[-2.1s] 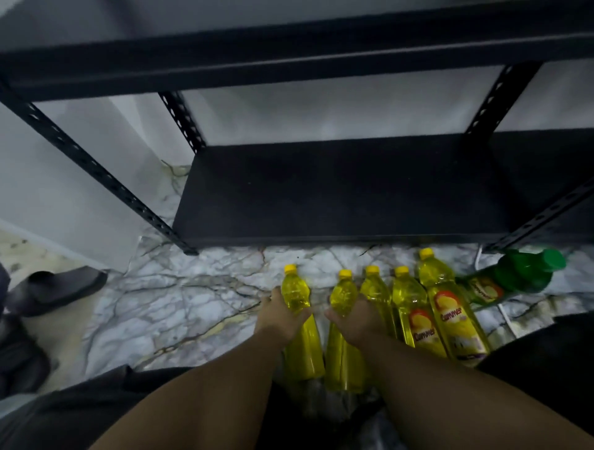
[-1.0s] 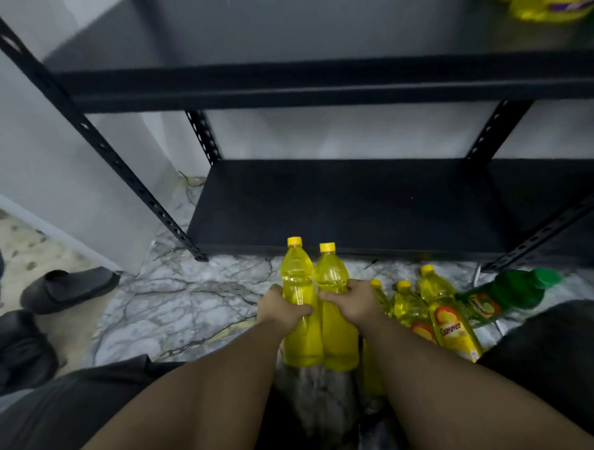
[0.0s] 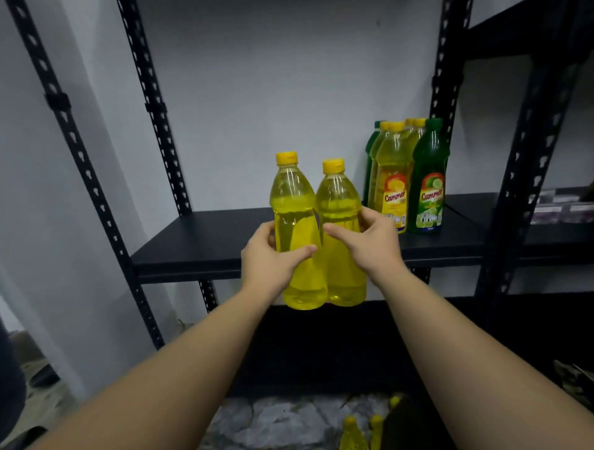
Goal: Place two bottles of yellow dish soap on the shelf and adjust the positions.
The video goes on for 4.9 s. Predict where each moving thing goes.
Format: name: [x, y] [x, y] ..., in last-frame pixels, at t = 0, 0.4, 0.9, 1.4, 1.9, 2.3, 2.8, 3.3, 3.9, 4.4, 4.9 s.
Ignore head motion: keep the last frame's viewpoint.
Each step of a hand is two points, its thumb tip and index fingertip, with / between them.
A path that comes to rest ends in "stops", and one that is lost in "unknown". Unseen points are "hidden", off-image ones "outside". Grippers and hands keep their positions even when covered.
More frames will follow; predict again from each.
yellow dish soap bottle: [297, 232] [309, 185] [302, 191] [301, 192] [298, 192] [297, 192] [298, 189] [293, 185] stops
yellow dish soap bottle: [341, 233] [350, 182] [337, 184] [338, 186] [337, 186] [338, 185] [336, 184] [335, 183] [339, 181] [347, 172] [352, 167]
left hand: [315, 246]/[288, 226] [325, 198]/[299, 179] [314, 203]/[291, 186] [318, 225]/[295, 199] [315, 225]/[292, 206] [315, 225]/[289, 206] [309, 224]/[287, 208] [298, 221]/[282, 210] [344, 227]/[323, 213] [348, 211]/[330, 202] [352, 205]/[338, 195]
right hand: [325, 224]/[334, 216] [338, 176]/[345, 171] [332, 182]/[342, 171] [327, 226]/[352, 195] [324, 231]/[358, 201] [320, 229]/[355, 205] [325, 228]/[352, 207] [336, 225]/[352, 206] [368, 248]/[375, 240] stops

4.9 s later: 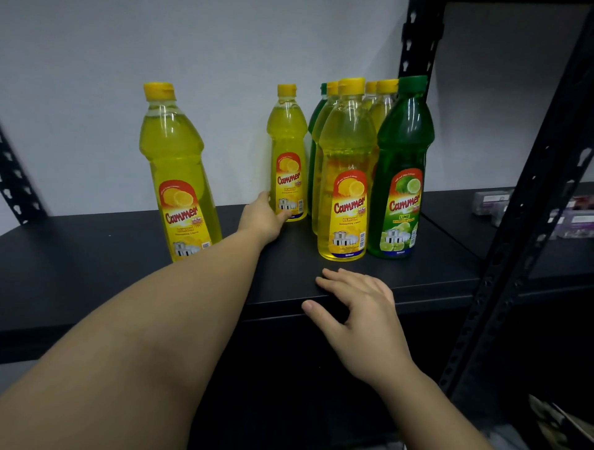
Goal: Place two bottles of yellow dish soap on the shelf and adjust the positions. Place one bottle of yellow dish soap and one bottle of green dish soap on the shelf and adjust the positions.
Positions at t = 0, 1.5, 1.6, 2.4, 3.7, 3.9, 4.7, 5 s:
yellow dish soap bottle: [178, 178] [210, 176] [231, 174] [291, 164] [264, 135] stops
left hand: [291, 209]/[272, 193] [219, 246]/[201, 221] [239, 241]/[220, 218] [292, 222]/[271, 201] outside/[250, 440] outside outside outside
right hand: [309, 304]/[314, 276] [305, 299]/[315, 274] [307, 298]/[316, 274] [310, 294]/[315, 271] outside outside outside outside

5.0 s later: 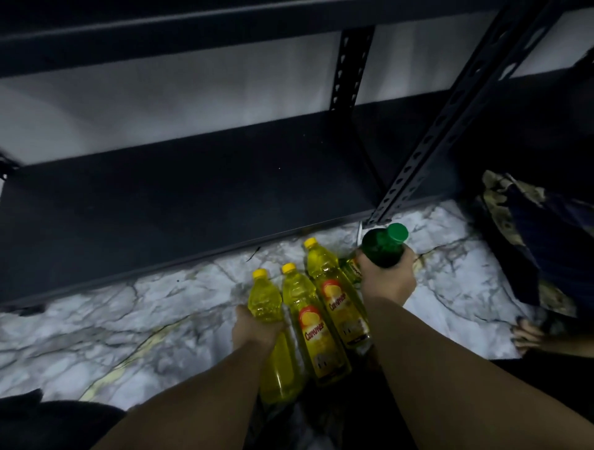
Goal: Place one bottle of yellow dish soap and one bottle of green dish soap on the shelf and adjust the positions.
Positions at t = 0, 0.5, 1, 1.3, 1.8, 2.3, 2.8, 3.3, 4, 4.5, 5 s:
yellow dish soap bottle: [272, 336] [255, 319] [51, 387] hidden hidden hidden hidden hidden hidden hidden hidden
green dish soap bottle: [378, 252] [378, 249] [366, 220] hidden hidden hidden hidden hidden hidden outside outside
left hand: [286, 320]/[256, 314] [277, 304]/[248, 277] [211, 252]/[113, 188] unknown
right hand: [362, 251]/[389, 244] [358, 234]/[394, 216] [323, 161]/[427, 98] unknown

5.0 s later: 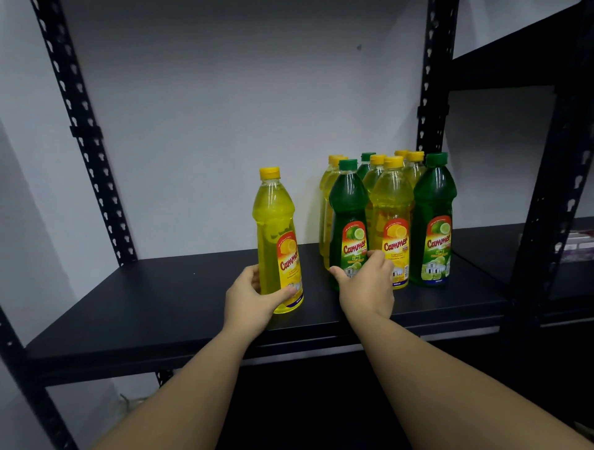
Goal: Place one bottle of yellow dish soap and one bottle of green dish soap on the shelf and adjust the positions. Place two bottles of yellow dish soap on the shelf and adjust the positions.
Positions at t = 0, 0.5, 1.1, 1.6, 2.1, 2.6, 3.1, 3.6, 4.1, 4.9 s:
yellow dish soap bottle: [278, 241] [279, 240] [289, 225] [299, 210] [302, 209] [300, 200] stops
left hand: [296, 286]/[269, 265] [296, 285]/[272, 265] [299, 264]/[278, 254] [304, 246]/[289, 239] [306, 251]/[288, 241] [330, 309]/[312, 291] outside/[365, 409] outside outside outside
right hand: [334, 265]/[370, 256] [334, 266]/[370, 263] [345, 313]/[359, 299] [346, 314]/[358, 301] [348, 315]/[357, 298] [367, 355]/[375, 327] [421, 449]/[440, 406] outside outside outside

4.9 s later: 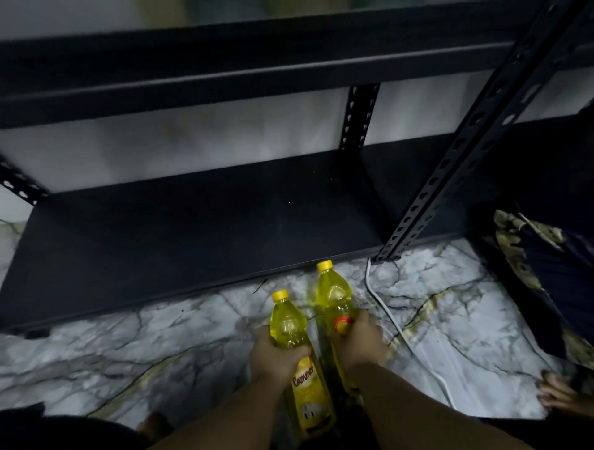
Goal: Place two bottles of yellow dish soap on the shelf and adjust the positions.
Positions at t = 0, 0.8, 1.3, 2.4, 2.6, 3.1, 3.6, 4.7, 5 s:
yellow dish soap bottle: [300, 366] [75, 383] hidden hidden hidden hidden outside outside outside
yellow dish soap bottle: [341, 325] [245, 280] hidden hidden hidden hidden hidden hidden hidden
left hand: [310, 351]/[286, 336] [167, 328]/[112, 278] unknown
right hand: [329, 330]/[355, 314] [234, 281]/[289, 237] unknown

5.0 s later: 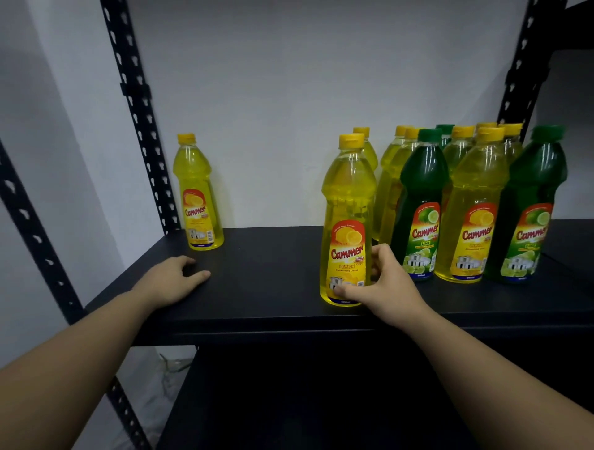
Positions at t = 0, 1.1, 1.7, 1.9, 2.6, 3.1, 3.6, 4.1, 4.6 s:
yellow dish soap bottle: [369, 158] [369, 158] [369, 158] [369, 158] [369, 158] [357, 186] [349, 186] [325, 195] [262, 206]
yellow dish soap bottle: [347, 221] [277, 196] [270, 191] [270, 191] [267, 190] [267, 190] [267, 190] [267, 190] hidden
right hand: [334, 290]/[356, 256] [267, 245]/[291, 224] [259, 236]/[282, 222] [258, 235]/[281, 224] [275, 233]/[297, 218] [329, 221]/[374, 211] [328, 223]/[369, 213] [313, 234]/[340, 226] [254, 255]/[280, 238]

